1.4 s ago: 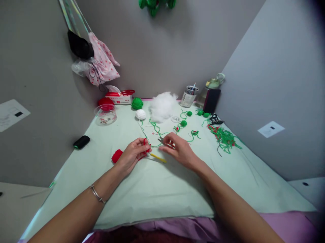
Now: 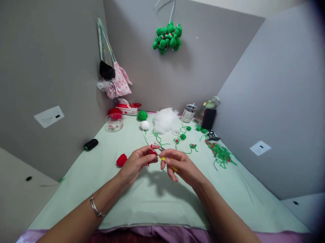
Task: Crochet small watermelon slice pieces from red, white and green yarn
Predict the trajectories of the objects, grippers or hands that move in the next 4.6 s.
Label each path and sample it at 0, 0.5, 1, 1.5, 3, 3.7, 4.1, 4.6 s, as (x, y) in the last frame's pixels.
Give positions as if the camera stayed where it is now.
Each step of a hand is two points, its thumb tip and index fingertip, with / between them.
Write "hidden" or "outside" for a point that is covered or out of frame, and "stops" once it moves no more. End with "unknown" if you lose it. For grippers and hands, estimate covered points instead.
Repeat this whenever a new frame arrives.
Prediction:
small red crochet piece: (153, 154) (165, 176) (163, 172) (166, 174) (281, 200) (235, 213) (212, 200) (141, 145)
yellow crochet hook: (169, 164) (189, 174) (186, 180) (182, 175) hidden (243, 200) (223, 190) (153, 139)
small red yarn ball: (121, 161) (121, 161) (121, 161) (121, 161) (117, 150) (110, 132) stops
left hand: (159, 154)/(160, 147) (171, 178)/(167, 153) (168, 174)/(165, 157) (167, 171)/(168, 162) (123, 132)/(120, 135) (147, 132)/(147, 127) (144, 134)/(142, 133) (146, 128)/(149, 130)
right hand: (165, 159)/(160, 156) (171, 171)/(169, 171) (166, 173)/(165, 173) (167, 172)/(168, 169) (280, 200)/(285, 197) (240, 207)/(237, 210) (217, 194)/(215, 195) (139, 146)/(141, 145)

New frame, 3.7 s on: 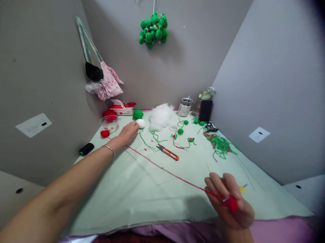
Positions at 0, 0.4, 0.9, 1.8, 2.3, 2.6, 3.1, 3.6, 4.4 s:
small red crochet piece: (232, 204) (208, 193) (133, 144) (167, 162) (167, 176) (169, 181) (171, 195) (167, 179) (163, 181)
yellow crochet hook: (240, 190) (219, 182) (144, 136) (180, 151) (182, 166) (185, 171) (192, 185) (190, 183) (188, 195)
left hand: (142, 130)/(142, 125) (139, 132)/(137, 132) (139, 126)/(142, 127) (165, 148)/(167, 155) (153, 154)/(150, 158) (164, 161)/(169, 156) (170, 169)/(178, 181) (163, 164)/(164, 159) (167, 172)/(168, 159)
right hand: (236, 197)/(235, 200) (213, 187)/(211, 187) (131, 145)/(133, 144) (170, 160)/(171, 158) (170, 175)/(171, 172) (172, 181)/(174, 178) (174, 199)/(176, 193) (167, 180)/(170, 179) (166, 182)/(165, 179)

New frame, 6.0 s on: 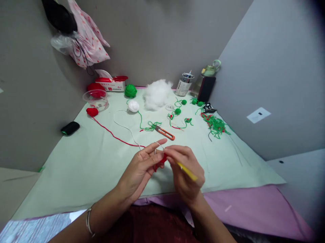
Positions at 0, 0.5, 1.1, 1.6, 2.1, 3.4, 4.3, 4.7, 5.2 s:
yellow crochet hook: (186, 171) (203, 158) (205, 161) (197, 177) (203, 159) (200, 162) (197, 148) (204, 167) (189, 183)
left hand: (165, 150)/(166, 139) (163, 150)/(161, 148) (163, 151)/(160, 150) (164, 150)/(160, 149) (165, 151)/(163, 146) (166, 151)/(168, 143) (167, 158)/(167, 143) (165, 157)/(166, 143) (167, 160)/(164, 142)
right hand: (171, 157)/(164, 152) (182, 153)/(175, 153) (180, 153)/(176, 154) (173, 159)/(166, 157) (181, 151)/(176, 151) (180, 154)/(175, 150) (185, 148)/(178, 153) (179, 162)/(172, 160) (170, 161)/(164, 159)

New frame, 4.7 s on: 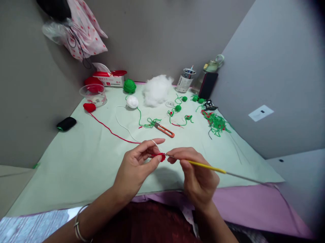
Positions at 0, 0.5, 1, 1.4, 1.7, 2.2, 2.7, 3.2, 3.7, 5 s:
small red crochet piece: (161, 157) (159, 159) (167, 154) (164, 155) (164, 157) (170, 160) (169, 161) (169, 164) (166, 155) (159, 157)
yellow crochet hook: (205, 166) (189, 182) (186, 152) (179, 148) (179, 148) (185, 149) (185, 149) (189, 154) (195, 161) (200, 165)
left hand: (164, 155)/(166, 141) (166, 158)/(164, 139) (165, 156)/(161, 137) (163, 157)/(164, 136) (160, 157)/(166, 136) (160, 155)/(169, 138) (166, 160)/(171, 138) (159, 156)/(165, 142) (161, 153)/(161, 140) (164, 151)/(163, 134)
right hand: (179, 160)/(171, 158) (169, 159)/(163, 157) (169, 151)/(172, 149) (167, 151)/(166, 149) (164, 153)/(166, 151) (169, 157)/(174, 157) (169, 156)/(175, 155) (167, 162)/(173, 161) (169, 154)/(170, 156) (177, 158)/(168, 153)

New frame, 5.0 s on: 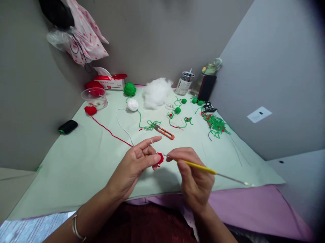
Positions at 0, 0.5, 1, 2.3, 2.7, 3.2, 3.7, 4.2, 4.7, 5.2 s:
yellow crochet hook: (199, 167) (199, 155) (201, 157) (200, 155) (201, 155) (199, 155) (197, 153) (196, 157) (199, 156) (200, 156)
left hand: (164, 153)/(163, 136) (164, 157)/(163, 139) (162, 156)/(162, 139) (164, 158)/(165, 143) (162, 158)/(165, 144) (162, 160)/(166, 147) (163, 159)/(168, 147) (166, 160)/(166, 151) (166, 157)/(164, 153) (165, 155)/(163, 155)
right hand: (177, 159)/(168, 155) (184, 151)/(176, 154) (187, 153)/(179, 155) (185, 153)/(178, 156) (186, 153)/(179, 157) (185, 152)/(178, 156) (186, 152)/(179, 157) (183, 153)/(175, 155) (187, 152)/(179, 153) (188, 151)/(179, 154)

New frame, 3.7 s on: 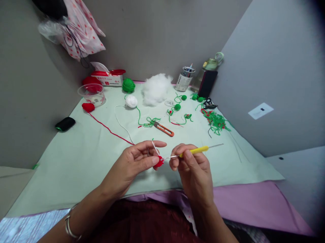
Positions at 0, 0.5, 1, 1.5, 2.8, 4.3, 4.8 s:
yellow crochet hook: (197, 151) (196, 154) (199, 153) (199, 153) (200, 157) (195, 154) (193, 154)
left hand: (162, 156)/(166, 145) (164, 157)/(165, 148) (164, 155)/(163, 150) (163, 152)/(162, 153) (168, 160)/(164, 155) (164, 156)/(162, 139) (164, 159)/(162, 141)
right hand: (185, 150)/(178, 154) (182, 150)/(174, 152) (186, 149)/(178, 150) (187, 148)/(178, 151) (182, 155)/(173, 157) (177, 152)/(170, 154) (176, 153)/(169, 155)

